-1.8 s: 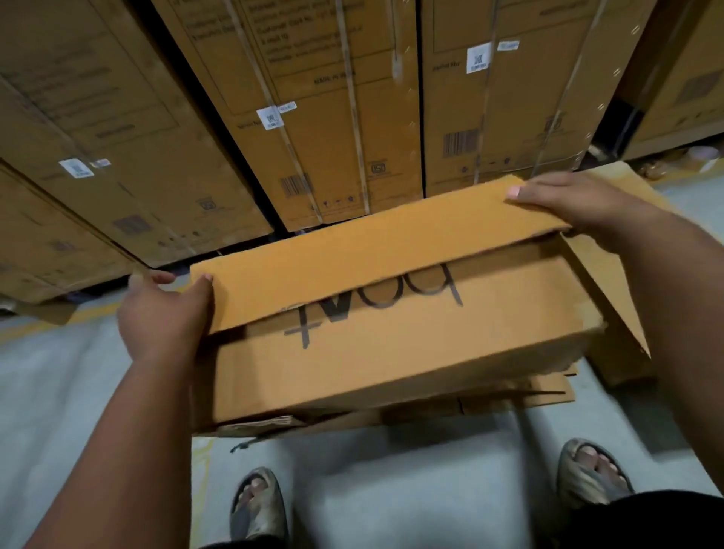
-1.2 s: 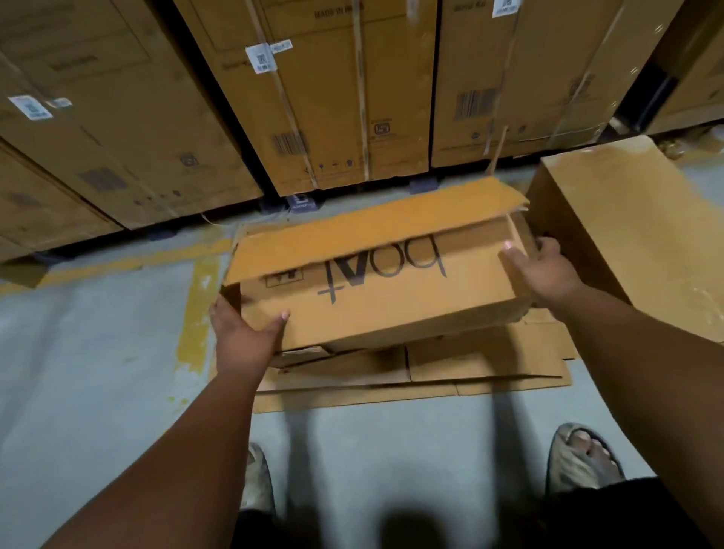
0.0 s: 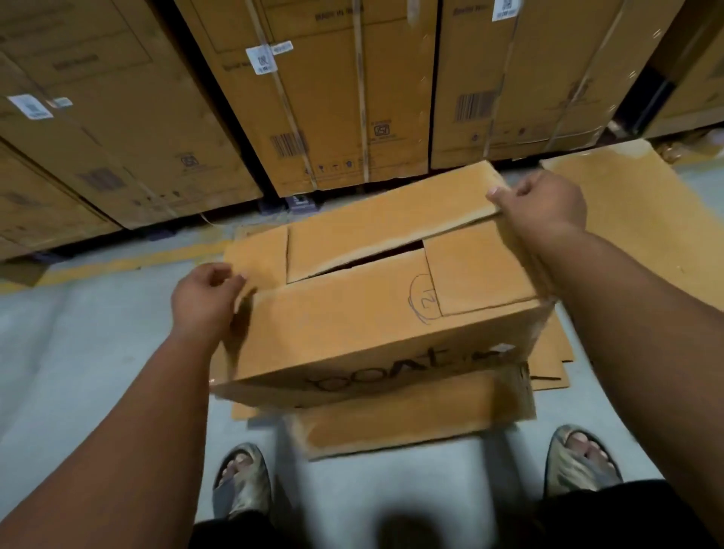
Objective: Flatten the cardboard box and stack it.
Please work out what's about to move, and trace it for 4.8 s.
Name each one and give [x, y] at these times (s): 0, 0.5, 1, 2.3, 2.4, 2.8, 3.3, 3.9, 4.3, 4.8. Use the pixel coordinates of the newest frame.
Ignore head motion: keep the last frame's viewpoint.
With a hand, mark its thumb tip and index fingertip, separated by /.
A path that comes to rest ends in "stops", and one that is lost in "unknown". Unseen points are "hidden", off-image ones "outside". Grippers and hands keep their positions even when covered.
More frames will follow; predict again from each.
boAt cardboard box: [385, 300] [368, 323] [383, 298] [363, 289] [367, 284] [380, 286] [370, 289] [361, 292] [368, 297] [387, 297]
left hand: [247, 272]/[235, 274] [268, 330]/[213, 367] [297, 325]/[254, 321] [375, 329]/[373, 242] [376, 324]/[371, 235] [365, 315]/[363, 293] [348, 359]/[370, 314] [251, 299]/[217, 304] [222, 302]/[196, 319] [259, 289]/[264, 313]
right hand: [491, 185]/[511, 207] [476, 272]/[490, 310] [475, 273]/[503, 272] [482, 295]/[452, 259] [494, 291]/[478, 254] [518, 287]/[512, 258] [465, 353]/[470, 296] [440, 301]/[462, 270] [462, 242]/[467, 191] [435, 157]/[438, 152]

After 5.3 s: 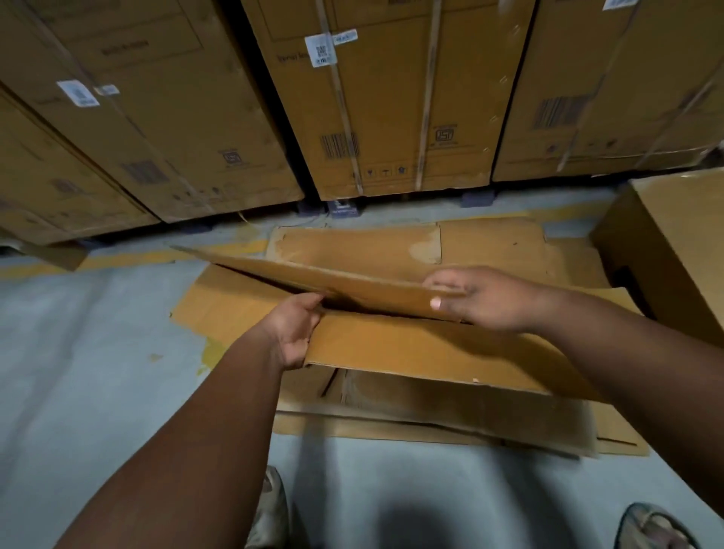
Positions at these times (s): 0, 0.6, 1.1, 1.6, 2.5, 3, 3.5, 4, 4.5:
boAt cardboard box: [407, 334] [417, 322] [439, 213] [420, 322] [409, 325] stops
Crompton cardboard box: [673, 249] [673, 249] [673, 249] [673, 249] [673, 249] outside outside outside [421, 369]
left hand: [323, 294]/[343, 309] [360, 282]/[368, 290] [352, 228]/[349, 223] [392, 397]/[393, 400] [455, 389]/[463, 414] [633, 410]/[618, 429] [631, 414]/[622, 430] [582, 427]/[551, 456] [407, 451]/[400, 382]
right hand: [430, 302]/[418, 295] [437, 320]/[406, 291] [461, 254]/[426, 223] [460, 404]/[439, 380] [669, 315]/[661, 305] outside outside outside [566, 402]/[525, 387]

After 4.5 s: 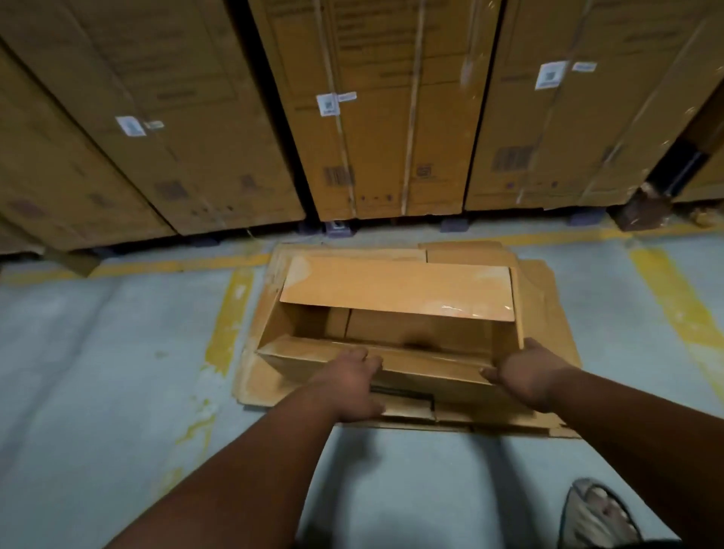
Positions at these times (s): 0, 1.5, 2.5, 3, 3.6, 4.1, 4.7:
Crompton cardboard box: [396, 334] [403, 360] [353, 339] [353, 372] [367, 372] [372, 253] [389, 315]
left hand: [385, 407]/[381, 357] [359, 415]/[369, 380] [242, 338]/[219, 306] [236, 346]/[231, 345] [244, 336]/[242, 348] [289, 306]/[285, 296] [297, 279]/[287, 299]
right hand: [512, 376]/[482, 368] [503, 324]/[508, 285] [491, 285]/[507, 267] [444, 305]/[461, 272] [452, 276]/[445, 273] [517, 276]/[515, 224] [511, 270]/[502, 268]

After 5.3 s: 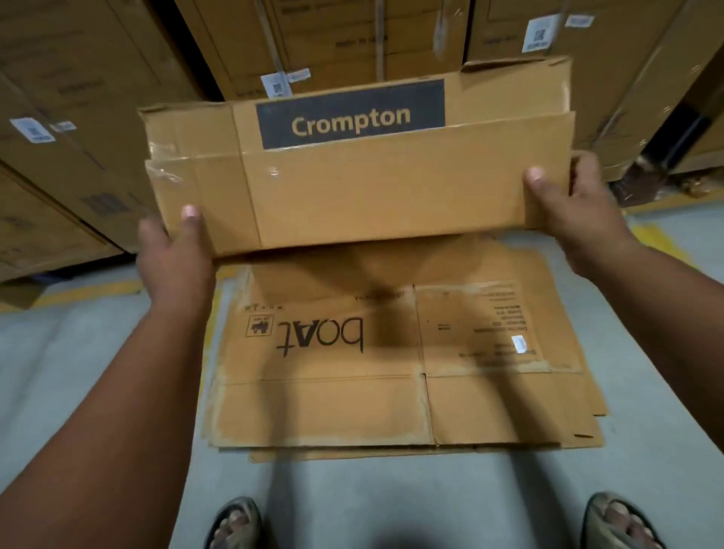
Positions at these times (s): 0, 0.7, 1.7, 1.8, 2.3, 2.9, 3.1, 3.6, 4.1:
Crompton cardboard box: [362, 164] [385, 327] [368, 340] [369, 337] [422, 325] [398, 330] [404, 326] [390, 342] [376, 342]
left hand: [184, 209]/[186, 225] [266, 343]/[235, 359] [394, 400]/[404, 325] [395, 396]/[405, 321] [408, 391]/[419, 301] [380, 393]/[382, 310] [391, 387]/[382, 297] [434, 474]/[415, 424] [362, 382]/[312, 403]
right hand: [532, 169]/[549, 163] [505, 302]/[517, 321] [462, 347]/[432, 331] [472, 352]/[443, 327] [531, 366]/[527, 335] [546, 314]/[549, 298] [593, 330]/[576, 311] [571, 339]/[535, 322] [481, 378]/[487, 359]

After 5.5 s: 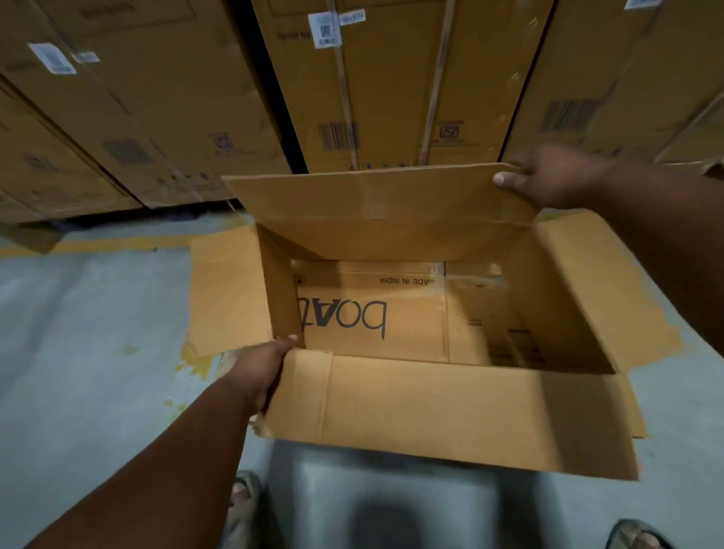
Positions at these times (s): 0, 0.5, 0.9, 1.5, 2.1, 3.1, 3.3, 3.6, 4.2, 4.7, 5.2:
boAt cardboard box: [413, 315] [413, 315] [413, 315] [413, 315] [413, 315] [413, 315] [413, 315] [413, 315] [346, 399] [331, 367] [335, 381]
Crompton cardboard box: [424, 328] [419, 345] [421, 344] [414, 348] [424, 353] [423, 339] [423, 333] [411, 329] [420, 320] [428, 309] [421, 309]
stack of flattened cardboard: [649, 445] [649, 445] [649, 445] [649, 445] [649, 445] [649, 445] [649, 445] [649, 445] [428, 409] [315, 369] [310, 383]
left hand: [298, 333]/[302, 357] [346, 314]/[362, 341] [391, 404]/[387, 420] [369, 428]/[369, 434] [325, 419]/[346, 419] [374, 425]/[344, 408] [385, 410]/[349, 426] [382, 394]/[386, 413] [374, 388]/[381, 396] [389, 364]/[391, 373] [390, 368]/[396, 373]
right hand: [493, 178]/[501, 174] [434, 320]/[438, 328] [433, 338]/[438, 345] [444, 409]/[442, 395] [465, 478]/[439, 410] [496, 394]/[501, 364] [484, 391]/[487, 353] [457, 375]/[457, 328] [448, 449]/[436, 367] [454, 389]/[441, 376] [465, 374]/[460, 373]

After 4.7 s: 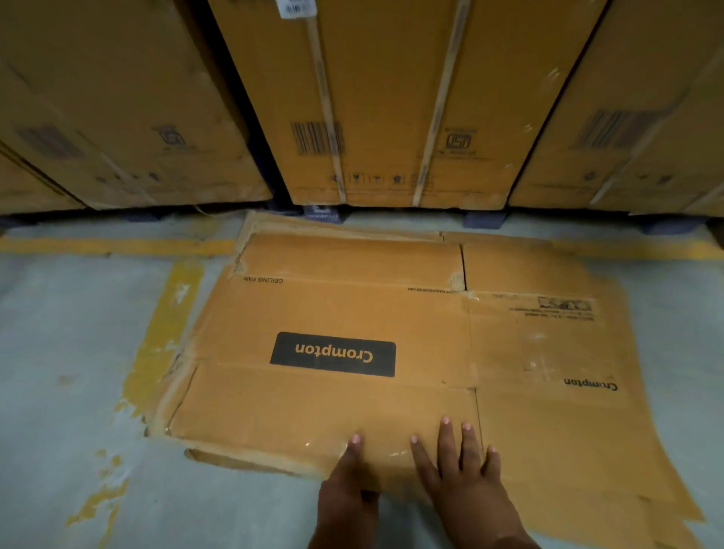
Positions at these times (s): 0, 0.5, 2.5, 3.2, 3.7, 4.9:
boAt cardboard box: [283, 461] [287, 480] hidden hidden hidden hidden
Crompton cardboard box: [419, 362] [409, 365] [447, 400] [435, 390] [463, 409] [532, 440]
stack of flattened cardboard: [260, 464] [207, 548] [576, 279] [601, 291] [671, 325] outside
left hand: [364, 440]/[368, 443] [365, 444]/[374, 444] [475, 439]/[444, 411] [505, 498]/[499, 422] [521, 526]/[547, 436] outside
right hand: [444, 472]/[430, 447] [460, 460]/[454, 454] [701, 493]/outside [678, 525]/[673, 546] outside outside

